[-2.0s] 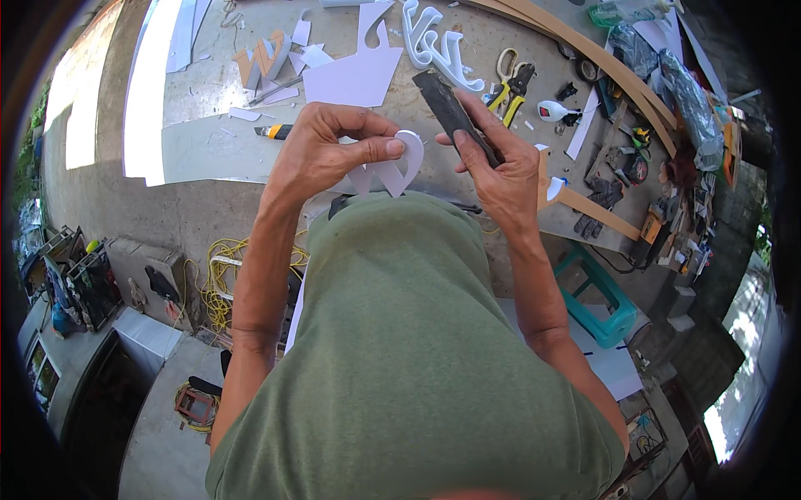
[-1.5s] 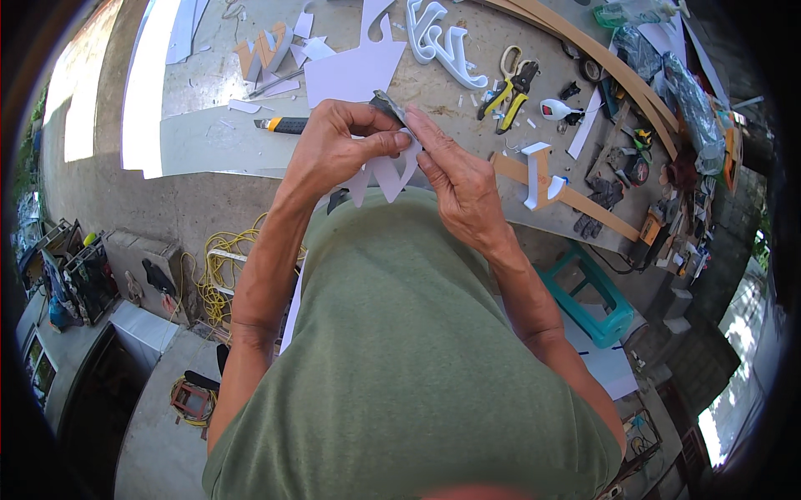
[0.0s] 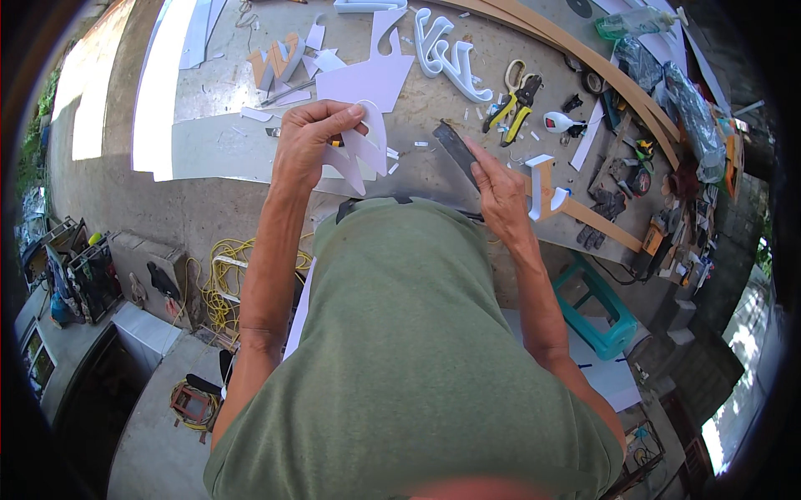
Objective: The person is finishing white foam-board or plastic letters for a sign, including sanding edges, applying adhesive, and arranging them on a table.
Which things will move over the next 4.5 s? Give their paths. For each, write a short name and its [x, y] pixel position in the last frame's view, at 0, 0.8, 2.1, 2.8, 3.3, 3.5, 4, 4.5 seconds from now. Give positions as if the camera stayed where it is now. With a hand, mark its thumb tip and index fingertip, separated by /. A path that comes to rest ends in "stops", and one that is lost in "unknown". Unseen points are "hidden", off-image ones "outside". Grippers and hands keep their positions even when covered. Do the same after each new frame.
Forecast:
flat white letter W cutout: [357, 147] [392, 144] [389, 175] [388, 189] [342, 162] [347, 159] [329, 152] [284, 173]
dark sanding block: [459, 155] [472, 147] [472, 147] [472, 147] [478, 153] stops
left hand: [359, 110]/[361, 117] [379, 109]/[388, 116] [388, 160]/[402, 149] [385, 171]/[407, 159] [329, 143]/[349, 140] [333, 145]/[346, 143] [323, 152]/[324, 137] [276, 173]/[275, 160]
right hand: [474, 169]/[470, 140] [425, 166]/[418, 169] [466, 182]/[444, 169] [472, 169]/[471, 161] [491, 177]/[492, 170] [486, 187]/[487, 183] [423, 163]/[419, 155] [395, 155]/[393, 147]

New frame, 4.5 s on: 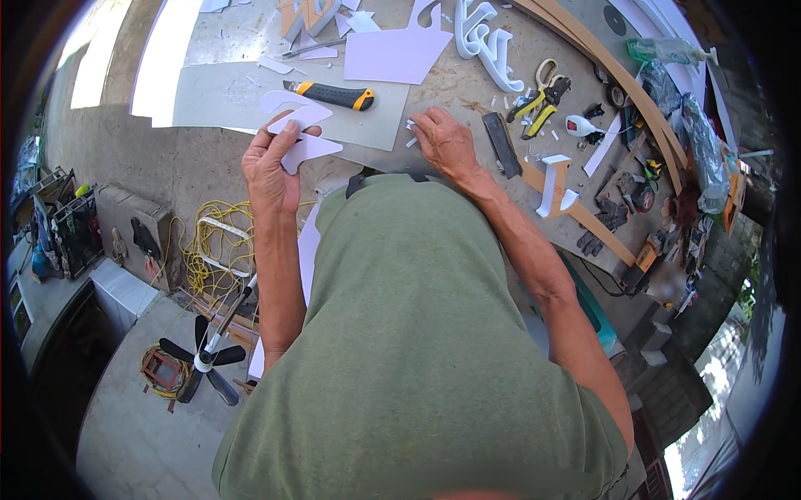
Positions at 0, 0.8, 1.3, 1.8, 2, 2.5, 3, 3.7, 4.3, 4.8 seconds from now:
flat white letter W cutout: [300, 127] [275, 170] [254, 171] [286, 139] [316, 145] [338, 161] [343, 164] [346, 164] [349, 163] [353, 158]
short white foam strip: [274, 65] [274, 65] [269, 56] [336, 100] [368, 107] [356, 144] [347, 152] [341, 154] [331, 153] [331, 126]
left hand: [293, 126]/[292, 113] [266, 171]/[266, 162] [246, 168]/[243, 160] [276, 136]/[277, 114] [303, 141]/[308, 104] [331, 159]/[344, 114] [340, 161]/[353, 115] [346, 161]/[357, 116] [350, 162]/[362, 118] [353, 155]/[363, 117]
right hand: [415, 130]/[415, 122] [291, 75]/[296, 69] [287, 59]/[292, 53] [389, 98]/[388, 93] [428, 91]/[425, 82] [417, 115]/[416, 108] [415, 117]/[412, 110] [421, 119]/[418, 112] [420, 118]/[416, 111] [428, 98]/[429, 92]

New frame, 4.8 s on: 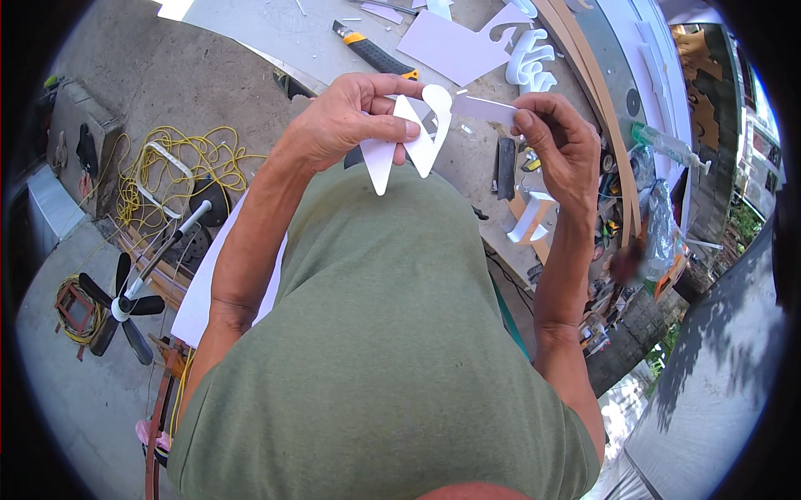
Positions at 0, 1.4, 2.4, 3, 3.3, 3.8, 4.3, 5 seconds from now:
flat white letter W cutout: [404, 134] [425, 84] outside outside outside [500, 50] [429, 39] [376, 39]
short white foam strip: [484, 110] [473, 139] stops
hollow white 3D letter W with tan face: outside outside outside [352, 6] [352, 20] [338, 39] [318, 43] [314, 11]
left hand: [416, 132]/[425, 97] [344, 20]/[345, 14] outside outside outside [299, 4]/[343, 13] [289, 9]/[314, 16] [353, 25]/[356, 45]
right hand: [513, 117]/[509, 109] [438, 109]/[433, 107] [443, 20]/[429, 17] [487, 25]/[488, 23] [440, 28]/[451, 23] [513, 86]/[515, 88] [526, 103]/[511, 108] [432, 62]/[423, 70]

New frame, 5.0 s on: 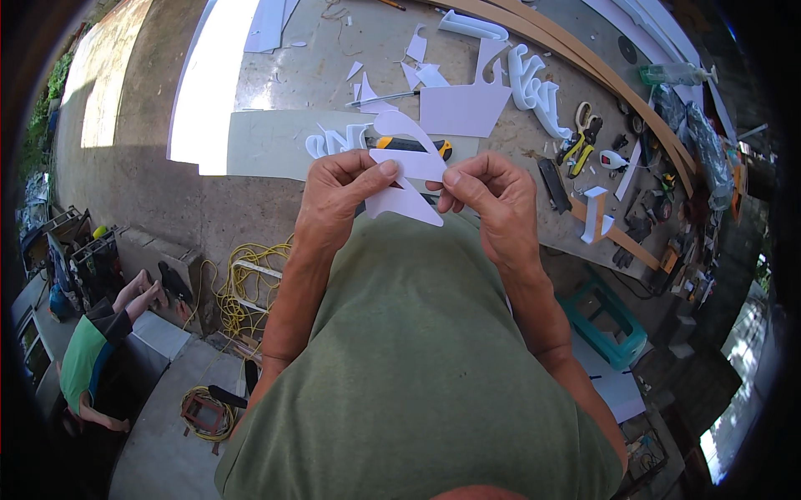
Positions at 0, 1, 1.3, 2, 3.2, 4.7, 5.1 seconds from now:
flat white letter W cutout: [405, 169] [408, 191] [405, 191] [387, 171] [418, 161] [411, 158] [402, 156]
left hand: [383, 164]/[392, 173] [399, 183]/[397, 191] [398, 180]/[397, 188] [380, 169]/[379, 176] [399, 160]/[403, 165] [397, 158]/[406, 150] [399, 160]/[393, 145]
right hand: [454, 174]/[451, 178] [471, 147]/[473, 135] [492, 174]/[487, 175] [495, 258]/[480, 268] [479, 175]/[458, 180] [415, 179]/[406, 153] [400, 168]/[393, 154]

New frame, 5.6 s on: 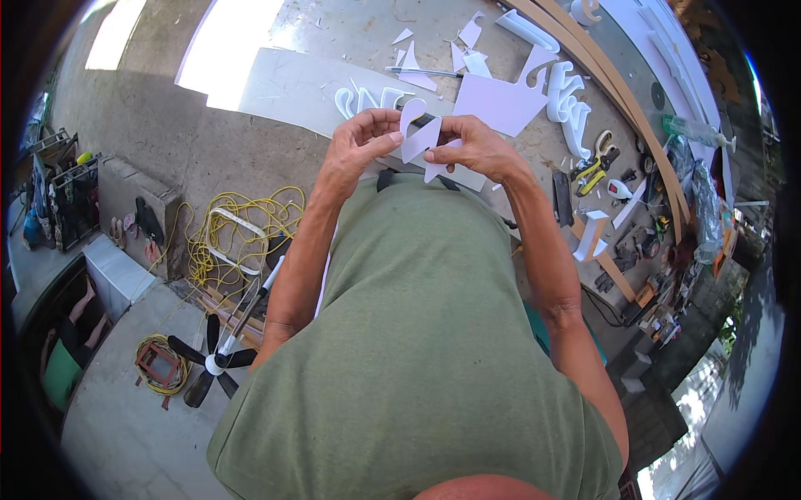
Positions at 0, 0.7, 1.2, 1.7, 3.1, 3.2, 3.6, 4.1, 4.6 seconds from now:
flat white letter W cutout: [425, 139] [410, 133] [433, 144] [444, 153] [455, 173] [451, 172] [442, 166] [446, 145] [446, 141]
small white glue bottle: [618, 189] [618, 189] [618, 189] [618, 189] [619, 189] [619, 188] [602, 184] [548, 214] [576, 238]
left hand: [399, 135]/[399, 118] [378, 131]/[377, 119] [398, 158]/[388, 125] [395, 136]/[409, 122] [445, 180]/[446, 162] [443, 178]/[442, 161] [437, 174]/[417, 127] [445, 163]/[449, 140] [454, 179]/[449, 135]
right hand: [425, 158]/[423, 148] [441, 124]/[439, 110] [482, 129]/[475, 108] [486, 134]/[477, 113] [615, 186]/[621, 186] [616, 186]/[619, 185] [606, 183]/[607, 171] [551, 217]/[553, 189] [569, 249]/[583, 215]

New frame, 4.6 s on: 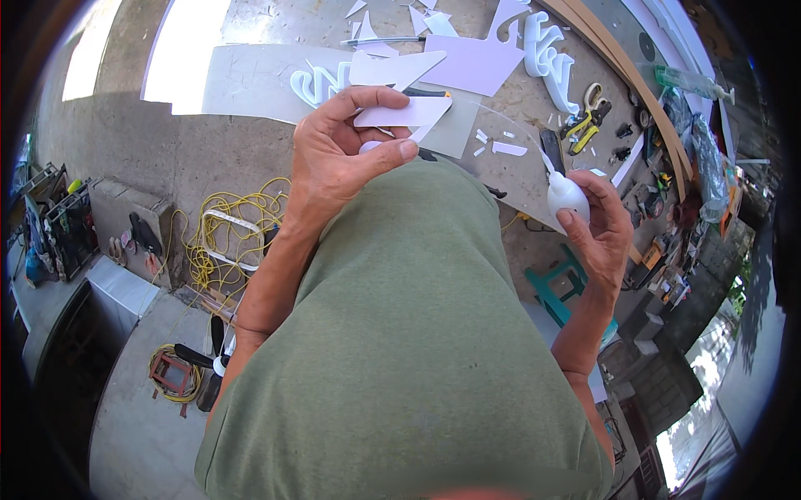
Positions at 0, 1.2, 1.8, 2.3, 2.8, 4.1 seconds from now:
small white glue bottle: [567, 200] [590, 176] [588, 176] [586, 175] [586, 176] [589, 170]
right hand: [559, 213]/[573, 173] [579, 192]/[596, 155] [577, 192]/[593, 155] [576, 190]/[590, 155] [576, 192]/[590, 155] [576, 182]/[593, 143]

